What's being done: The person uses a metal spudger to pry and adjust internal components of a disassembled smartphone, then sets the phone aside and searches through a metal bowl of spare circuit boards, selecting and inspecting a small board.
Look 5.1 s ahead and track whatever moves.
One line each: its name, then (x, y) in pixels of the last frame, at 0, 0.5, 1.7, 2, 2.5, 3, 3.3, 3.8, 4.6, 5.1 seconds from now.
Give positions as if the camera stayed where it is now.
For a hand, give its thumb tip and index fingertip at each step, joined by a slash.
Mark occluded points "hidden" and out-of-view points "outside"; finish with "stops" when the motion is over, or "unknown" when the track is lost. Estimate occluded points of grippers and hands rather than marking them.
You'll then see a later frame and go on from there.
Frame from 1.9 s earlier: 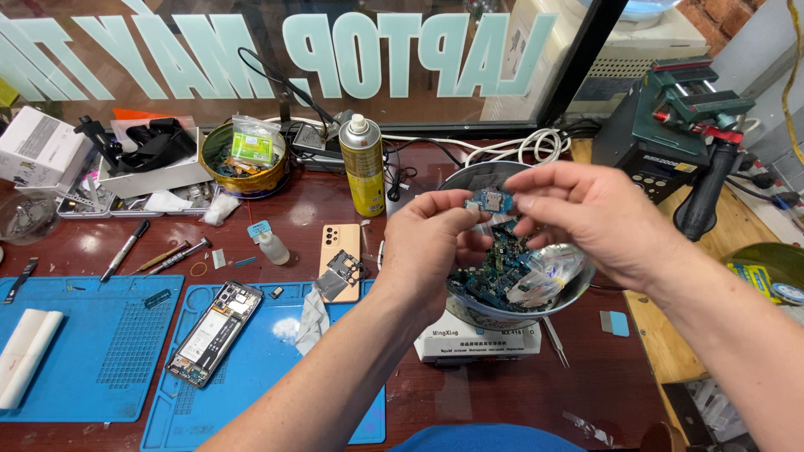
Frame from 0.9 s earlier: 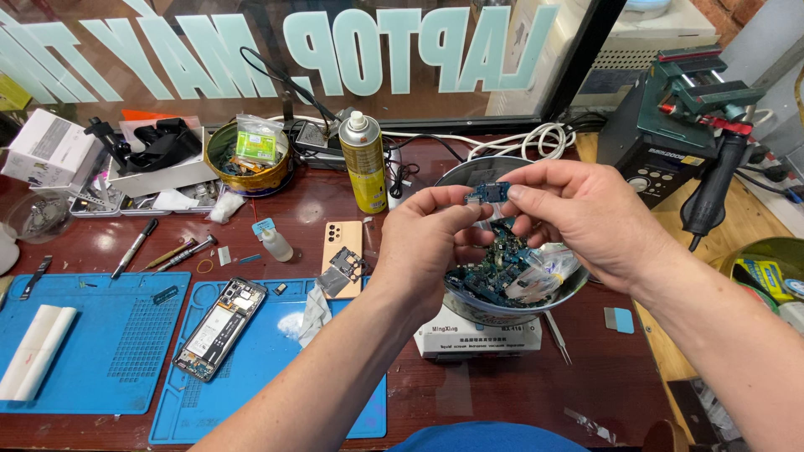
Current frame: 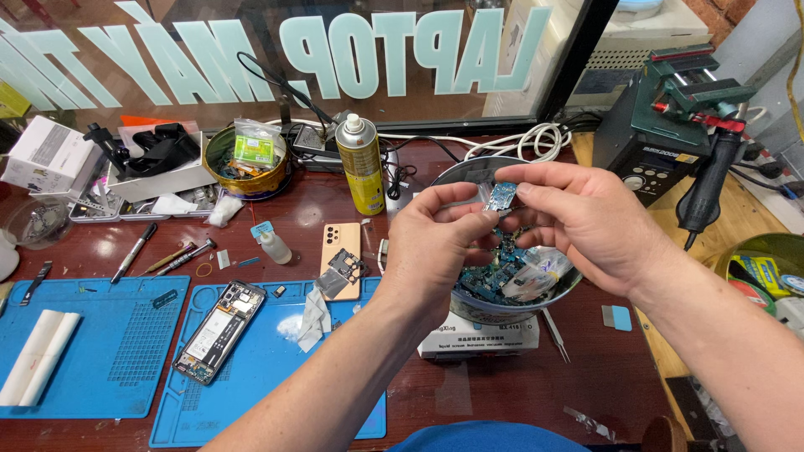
small blue circuit board: (501, 197) (499, 199) (429, 185) (433, 189) (434, 194) (437, 194) (437, 192) (437, 194) (438, 194) (472, 195)
left hand: (492, 214)/(476, 193) (501, 224)/(486, 191) (416, 181)/(425, 184) (436, 197)/(430, 189) (439, 200)/(433, 191) (438, 200)/(432, 192) (437, 200)/(433, 192) (438, 199)/(432, 193) (439, 200)/(434, 194) (469, 201)/(465, 192)
right hand: (526, 186)/(501, 179) (524, 188)/(507, 178) (535, 204)/(529, 189) (509, 300)/(494, 265) (488, 288)/(490, 252) (529, 261)/(517, 259) (495, 305)/(503, 285) (504, 295)/(473, 290) (560, 221)/(540, 217) (570, 185)/(563, 178)

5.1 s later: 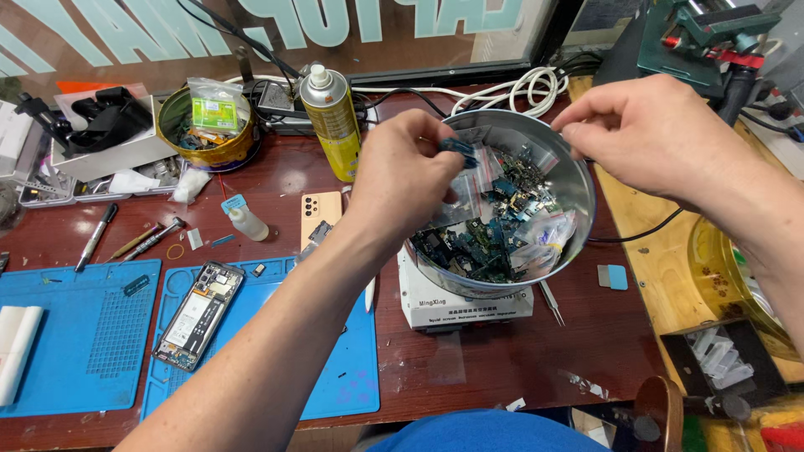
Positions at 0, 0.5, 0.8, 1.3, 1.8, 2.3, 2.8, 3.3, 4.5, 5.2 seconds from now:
round metal bowl of circuit boards: (499, 203) (487, 198) (488, 198) (484, 197) (482, 196) (484, 195) (485, 195) (495, 197) stops
small clear zip bag with circuit board: hidden hidden hidden hidden hidden hidden hidden hidden (488, 175) (511, 163)
left hand: (456, 158)/(451, 148) (500, 259)/(494, 246) (507, 221)/(533, 200) (502, 248)/(508, 199) (485, 207)/(485, 160) (476, 209)/(453, 199) (474, 194)/(469, 180) (520, 187)/(509, 178) (488, 178)/(482, 172) (498, 158)/(514, 149)
right hand: (569, 135)/(561, 126) (555, 152)/(556, 144) (554, 146)/(557, 135) (552, 148)/(555, 139) (549, 147)/(555, 137) (550, 147)/(554, 137) (545, 155)/(555, 140) (527, 171)/(508, 153) (561, 167)/(550, 144) (559, 161)/(550, 142)

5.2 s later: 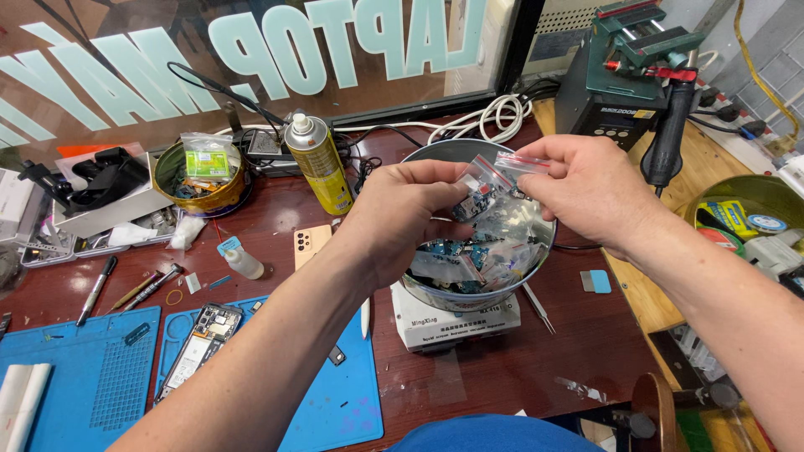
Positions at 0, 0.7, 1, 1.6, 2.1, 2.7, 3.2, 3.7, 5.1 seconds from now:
small clear zip bag with circuit board: (477, 191) (475, 197) (462, 223) hidden hidden hidden hidden hidden hidden
clear red-striped zip bag with blue board: (518, 195) (518, 192) (516, 184) (521, 176) (516, 193) (459, 191) (459, 191) hidden hidden
left hand: (465, 188)/(479, 178) (462, 195)/(473, 178) (445, 216)/(459, 201) (481, 279)/(485, 277) (427, 223)/(433, 222) (480, 274)/(464, 276) (516, 281)/(441, 268) (521, 283)/(439, 270) (514, 278)/(444, 274)
right hand: (523, 184)/(514, 168) (526, 179)/(512, 167) (539, 166)/(521, 158) (550, 157)/(531, 149) (529, 173)/(511, 166) (493, 225)/(485, 203) (486, 237)/(493, 217) (451, 243)/(429, 213) (481, 222)/(480, 209)

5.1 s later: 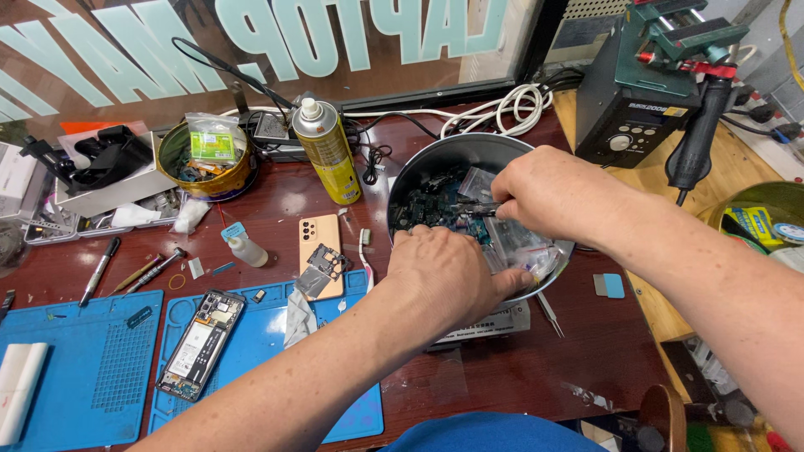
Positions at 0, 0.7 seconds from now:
left hand: (534, 282)/(458, 270) (549, 273)/(475, 240)
right hand: (500, 218)/(499, 203) (534, 192)/(544, 160)

